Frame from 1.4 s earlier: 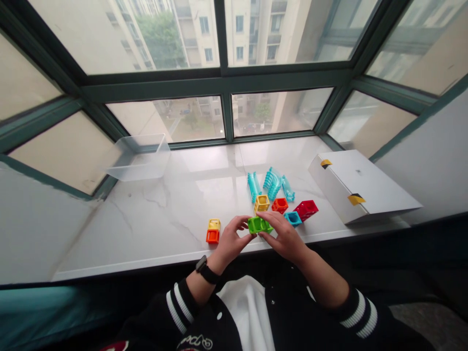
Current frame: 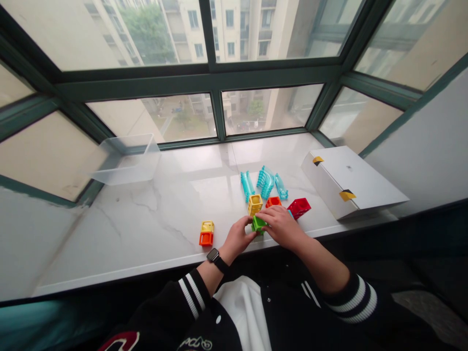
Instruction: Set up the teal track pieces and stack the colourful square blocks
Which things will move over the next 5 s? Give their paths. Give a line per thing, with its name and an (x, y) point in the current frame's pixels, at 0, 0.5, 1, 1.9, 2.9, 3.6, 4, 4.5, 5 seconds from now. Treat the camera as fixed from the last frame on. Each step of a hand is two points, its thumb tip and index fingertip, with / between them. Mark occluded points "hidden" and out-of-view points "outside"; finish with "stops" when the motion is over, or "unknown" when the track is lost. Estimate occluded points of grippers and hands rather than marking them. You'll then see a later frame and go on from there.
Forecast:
yellow square block: (207, 227) (207, 227) (207, 227) (222, 235) (225, 239) (230, 241) (226, 243) (230, 250) (247, 227)
left hand: (257, 233)/(257, 222) (257, 233)/(257, 222) (238, 226)/(236, 219) (215, 240)/(224, 229) (214, 238)/(221, 226) (224, 242)/(223, 249) (223, 243)/(226, 243) (233, 248)/(238, 248) (244, 235)/(246, 220)
right hand: (263, 226)/(255, 217) (264, 226)/(255, 217) (263, 227)/(255, 216) (229, 250)/(221, 231) (233, 248)/(228, 235) (242, 250)/(232, 240) (241, 250)/(230, 235) (239, 254)/(230, 240) (254, 232)/(249, 216)

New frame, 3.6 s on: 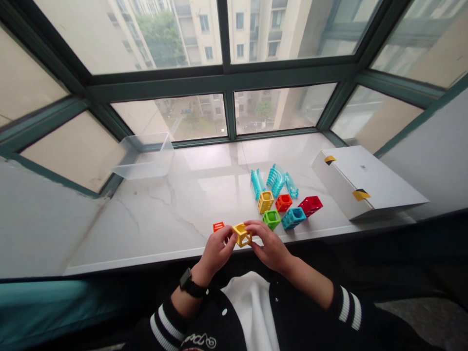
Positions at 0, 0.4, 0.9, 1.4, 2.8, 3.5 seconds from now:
yellow square block: (242, 234) (239, 235) (243, 241) (259, 220) (268, 195) (267, 195)
left hand: (236, 234)/(235, 241) (235, 234)/(238, 235) (245, 240)/(250, 240) (257, 228)/(258, 213) (265, 204)/(265, 195) (266, 204)/(264, 195)
right hand: (254, 242)/(245, 232) (253, 242)/(244, 226) (252, 245)/(244, 230) (267, 224)/(262, 210) (274, 197)/(269, 187) (272, 197)/(268, 186)

